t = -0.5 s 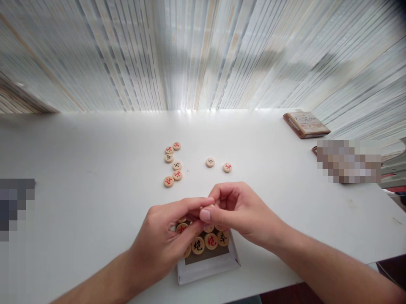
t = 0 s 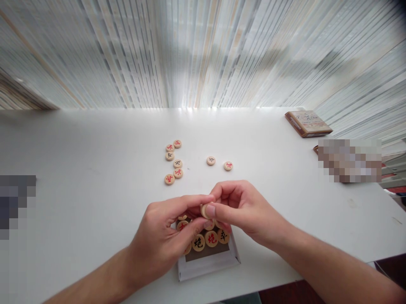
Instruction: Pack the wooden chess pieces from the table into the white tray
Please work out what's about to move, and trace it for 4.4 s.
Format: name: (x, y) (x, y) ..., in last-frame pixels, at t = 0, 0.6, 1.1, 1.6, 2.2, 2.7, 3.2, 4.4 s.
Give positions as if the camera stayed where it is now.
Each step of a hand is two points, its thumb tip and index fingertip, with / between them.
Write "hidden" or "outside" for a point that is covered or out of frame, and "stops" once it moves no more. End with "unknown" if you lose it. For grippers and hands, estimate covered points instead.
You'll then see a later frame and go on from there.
wooden chess piece with black character: (207, 211) (207, 208) (203, 201) (203, 202) (203, 203) (205, 208) (229, 226) (225, 236)
left hand: (208, 218)/(220, 199) (206, 215)/(216, 199) (203, 211)/(210, 190) (199, 210)/(217, 192) (203, 210)/(204, 197) (201, 214)/(206, 203) (194, 202)/(201, 199) (195, 206)/(204, 209)
right hand: (198, 218)/(210, 213) (199, 230)/(211, 211) (201, 211)/(206, 201) (195, 220)/(192, 222) (202, 214)/(202, 202) (202, 214)/(203, 208) (230, 229)/(230, 228) (228, 242)/(229, 237)

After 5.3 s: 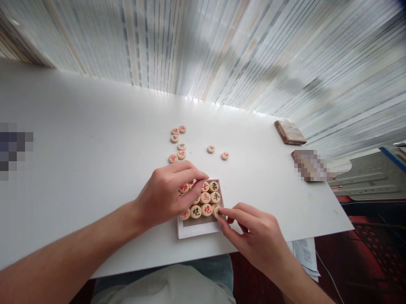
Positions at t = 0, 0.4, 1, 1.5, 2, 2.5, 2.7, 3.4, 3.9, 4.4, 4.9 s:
wooden chess piece with black character: (218, 211) (218, 211) (217, 209) (218, 210) (223, 194) stops
white tray: (200, 208) (200, 208) (200, 208) (200, 208) (200, 208) (200, 208) (200, 208) (203, 207) (205, 206) (207, 192) (208, 192)
left hand: (201, 179)/(208, 183) (201, 179)/(208, 182) (200, 179)/(208, 182) (201, 179)/(207, 182) (181, 151)/(186, 153) (167, 140)/(172, 141) (170, 144)/(174, 145) (169, 142)/(170, 143) (176, 153)/(177, 150) (177, 161)/(176, 150) (177, 156)/(175, 153)
right hand: (224, 216)/(216, 213) (225, 217)/(215, 212) (225, 217)/(219, 212) (224, 215)/(219, 214) (227, 161)/(225, 159) (223, 148)/(219, 149) (212, 168)/(212, 172) (210, 178)/(212, 186) (211, 177)/(210, 183) (213, 169)/(212, 174) (214, 161)/(215, 165)

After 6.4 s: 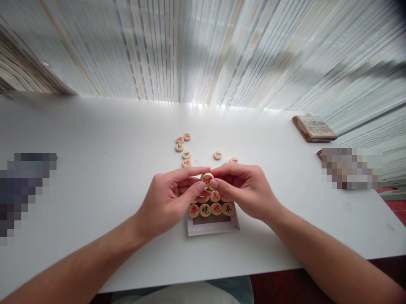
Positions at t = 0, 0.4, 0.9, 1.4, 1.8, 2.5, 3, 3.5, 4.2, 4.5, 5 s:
wooden chess piece with red character: (207, 179) (211, 187) (211, 188) (210, 186) (211, 186) (212, 185) (214, 190) (215, 192) (212, 183) (211, 182) (210, 179)
left hand: (210, 185)/(214, 173) (214, 191)/(219, 182) (216, 194)/(220, 187) (216, 187)/(216, 181) (217, 195)/(217, 181) (216, 194)/(222, 175) (215, 200)/(225, 178) (216, 202)/(228, 179) (207, 189)/(214, 177) (210, 188)/(214, 175) (216, 187)/(214, 173)
right hand: (206, 189)/(205, 180) (209, 187)/(213, 189) (206, 193)/(212, 197) (205, 202)/(205, 187) (207, 200)/(211, 187) (207, 199)/(213, 188) (205, 195)/(219, 195) (206, 207)/(221, 198) (207, 199)/(209, 187) (210, 190)/(210, 177) (210, 189)/(205, 171)

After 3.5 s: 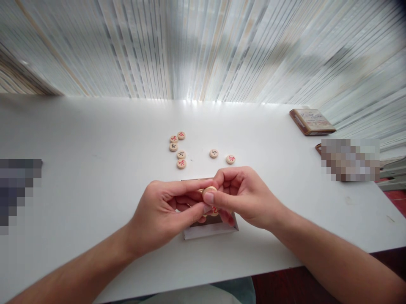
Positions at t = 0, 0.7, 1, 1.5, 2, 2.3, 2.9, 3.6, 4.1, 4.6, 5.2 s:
wooden chess piece with red character: (210, 194) (207, 184) (205, 183) (204, 180) (204, 183) (204, 180) (205, 182) (208, 190) (210, 193) stops
left hand: (212, 204)/(223, 180) (202, 190)/(208, 178) (205, 190)/(208, 176) (210, 189)/(208, 173) (209, 187)/(206, 182) (199, 185)/(202, 179) (203, 187)/(204, 175) (208, 200)/(215, 183) (207, 201)/(217, 186) (210, 202)/(216, 185) (209, 200)/(219, 184)
right hand: (200, 211)/(217, 200) (201, 202)/(203, 189) (204, 192)/(204, 178) (204, 192)/(199, 171) (203, 191)/(203, 183) (205, 185)/(204, 184) (203, 187)/(204, 179) (202, 195)/(212, 190) (199, 211)/(213, 197) (204, 210)/(211, 197) (199, 211)/(213, 196)

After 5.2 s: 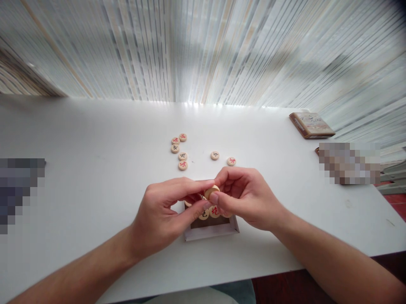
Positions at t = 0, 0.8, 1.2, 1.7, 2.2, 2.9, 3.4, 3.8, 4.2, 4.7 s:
wooden chess piece with red character: (213, 193) (205, 184) (204, 183) (205, 183) (206, 184) (205, 231) (197, 230) (192, 229) stops
left hand: (210, 202)/(221, 186) (207, 191)/(211, 170) (208, 187)/(212, 173) (211, 191)/(203, 183) (189, 167)/(192, 173) (164, 151)/(176, 159) (170, 155)/(181, 162) (172, 156)/(182, 163) unknown
right hand: (201, 212)/(215, 198) (205, 192)/(202, 184) (208, 190)/(199, 183) (209, 193)/(195, 184) (206, 191)/(204, 186) (206, 238)/(204, 234) (198, 238)/(195, 231) (203, 247)/(196, 240) (198, 251)/(191, 241) (203, 248)/(195, 239)

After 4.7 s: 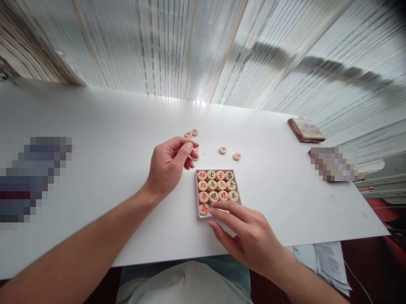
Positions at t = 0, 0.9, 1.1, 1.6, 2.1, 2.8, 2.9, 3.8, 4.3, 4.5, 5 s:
wooden chess piece with red character: hidden (194, 155) (194, 156) (205, 158) (218, 171) (221, 169) (221, 169) (224, 170) (221, 171) (221, 170) (221, 175)
left hand: (192, 143)/(199, 149) (197, 155)/(193, 153) (196, 156)/(192, 155) (210, 157)/(205, 151) (224, 167)/(222, 164) (226, 169)/(222, 164) (225, 170)/(222, 163) (225, 172)/(223, 164) (224, 179)/(229, 165) (222, 178)/(226, 163) (222, 181)/(230, 170)
right hand: (215, 221)/(208, 214) (227, 150)/(223, 153) (228, 150)/(223, 153) (226, 153)/(222, 157) (216, 169)/(215, 170) (219, 169)/(215, 165) (221, 167)/(216, 163) (217, 178)/(211, 166) (223, 169)/(218, 183) (223, 171)/(207, 170) (215, 182)/(209, 184)

